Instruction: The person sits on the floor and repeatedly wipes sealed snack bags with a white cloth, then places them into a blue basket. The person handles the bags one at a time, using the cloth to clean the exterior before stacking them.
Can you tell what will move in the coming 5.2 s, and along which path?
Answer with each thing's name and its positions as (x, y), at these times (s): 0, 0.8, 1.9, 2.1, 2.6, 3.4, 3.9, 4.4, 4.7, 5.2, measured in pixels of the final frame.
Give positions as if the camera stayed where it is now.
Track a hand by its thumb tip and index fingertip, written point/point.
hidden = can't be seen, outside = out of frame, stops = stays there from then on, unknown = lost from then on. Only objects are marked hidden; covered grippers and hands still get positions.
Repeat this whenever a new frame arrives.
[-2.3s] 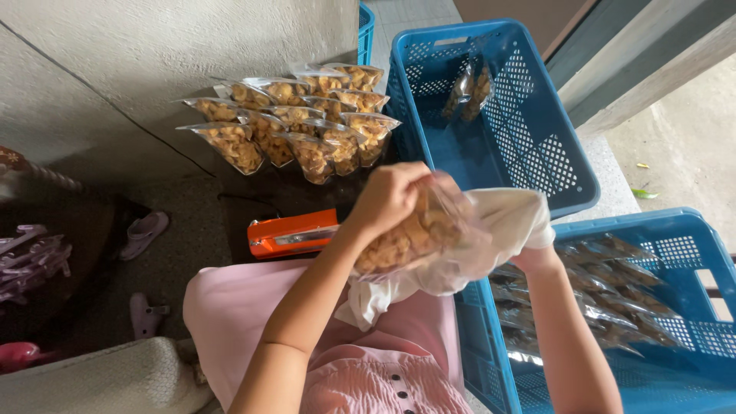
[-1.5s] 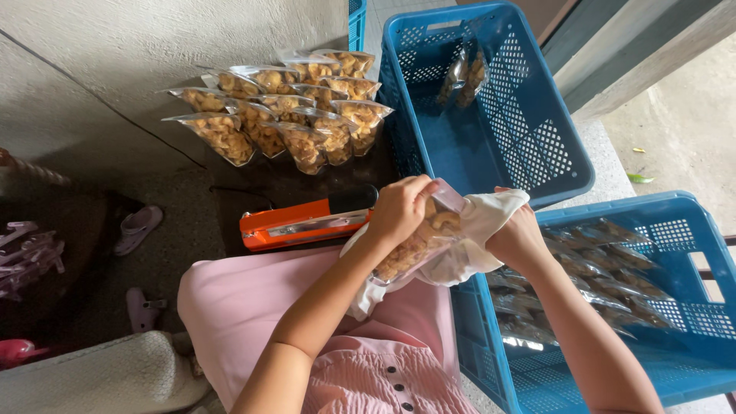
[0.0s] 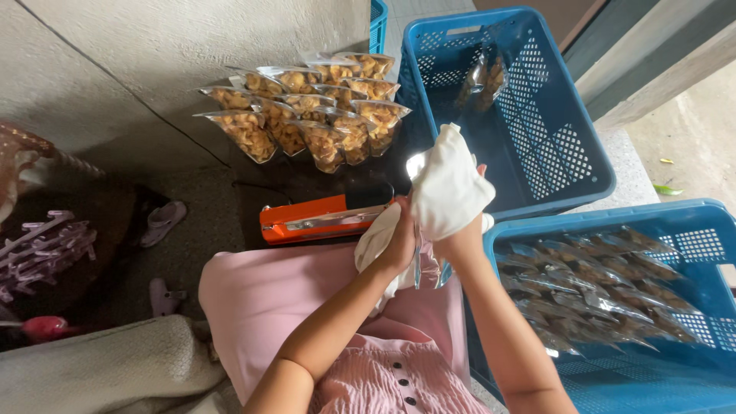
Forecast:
white cloth: (443, 190) (431, 220) (401, 257) (408, 217) (408, 249) (428, 277) (410, 267) stops
clear snack bag: (423, 219) (396, 165) (404, 167) (408, 169) (391, 181) (381, 195) (374, 178) (283, 140) (286, 150) (284, 141)
left hand: (405, 195)/(438, 186) (398, 182)/(403, 173) (357, 158)/(403, 149) (361, 186)/(405, 167) (361, 187)/(402, 171) (338, 173)/(397, 158) (354, 173)/(371, 147) (286, 139)/(260, 126) (293, 148)/(272, 135) (290, 140)/(257, 132)
right hand: (418, 190)/(427, 156) (404, 201)/(430, 168) (378, 258)/(378, 227) (376, 227)/(383, 194) (385, 233)/(411, 205) (415, 291)/(413, 265) (383, 198)/(391, 158) (298, 151)/(309, 141) (308, 151)/(317, 156) (327, 158)/(333, 157)

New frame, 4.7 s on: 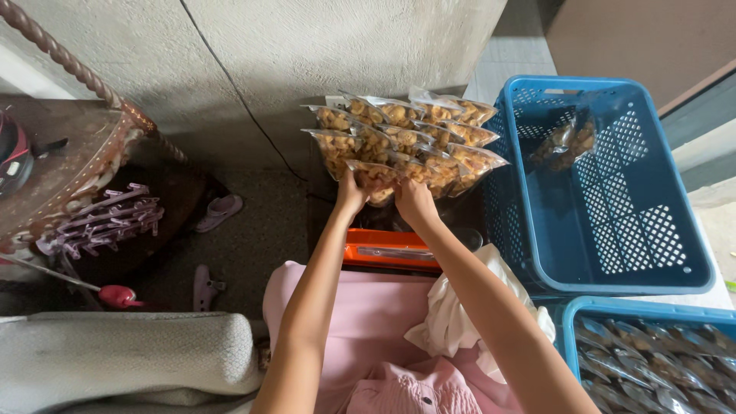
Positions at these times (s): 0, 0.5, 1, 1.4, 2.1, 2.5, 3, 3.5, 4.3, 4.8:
white cloth: (462, 313) (462, 313) (462, 313) (462, 313) (462, 313) (462, 313) (462, 313) (462, 313) (462, 313) (572, 344)
clear snack bag: (577, 144) (577, 144) (577, 144) (577, 144) (577, 137) (564, 168) (554, 215) (603, 200) (527, 260) (505, 283)
clear snack bag: (554, 143) (554, 143) (554, 143) (554, 143) (555, 140) (547, 176) (529, 233) (544, 233) stops
left hand: (382, 179)/(363, 163) (381, 171)/(349, 157) (453, 192)/(453, 184) (564, 180)/(563, 159) (564, 180)/(564, 153) (563, 183)/(567, 152) (558, 189)/(570, 157) (581, 187)/(580, 143) (530, 200)/(538, 205) (508, 228)/(518, 235)
right hand: (395, 185)/(402, 190) (418, 197)/(423, 197) (593, 205)/(586, 212) (573, 193)/(586, 189) (550, 140)/(566, 142) (544, 189)/(549, 175) (535, 252)/(544, 214) (626, 222)/(622, 196) (523, 329)/(538, 351) (676, 347)/(659, 318)

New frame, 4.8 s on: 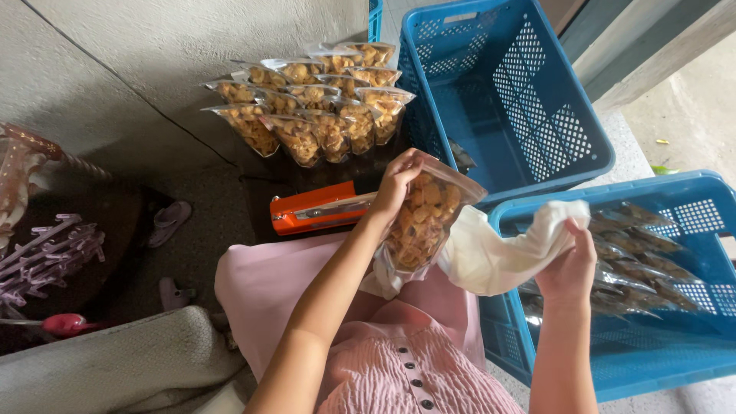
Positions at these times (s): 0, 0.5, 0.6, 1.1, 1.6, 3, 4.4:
white cloth: (500, 253) (493, 238) (487, 240) (473, 237) (464, 244) (467, 263) (472, 267)
clear snack bag: (425, 213) (439, 231) (437, 233) (433, 239) (427, 246) (430, 238) (452, 241)
left hand: (419, 162)/(429, 166) (464, 189)/(459, 185) (461, 191)/(459, 180) (457, 200)/(465, 191) (459, 201)/(463, 196) (438, 191)/(447, 207) (459, 222)/(468, 205)
right hand: (576, 227)/(562, 207) (561, 205)/(539, 199) (552, 215)/(534, 205) (463, 215)/(479, 199) (455, 222)/(458, 209) (479, 284)/(489, 236) (482, 232)/(484, 209)

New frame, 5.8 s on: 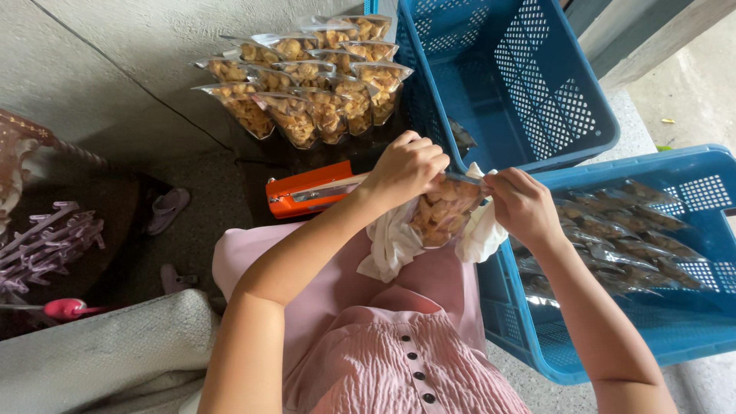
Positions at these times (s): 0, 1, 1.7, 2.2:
white cloth: (469, 236) (413, 161) (424, 198) (399, 206)
clear snack bag: (446, 207) (419, 225) (414, 175) (379, 141)
left hand: (439, 174)/(436, 172) (397, 178)/(426, 164) (365, 179)/(422, 170) (376, 153)/(393, 139)
right hand: (493, 187)/(485, 181) (411, 212)/(399, 179) (401, 212)/(424, 189) (379, 214)/(398, 171)

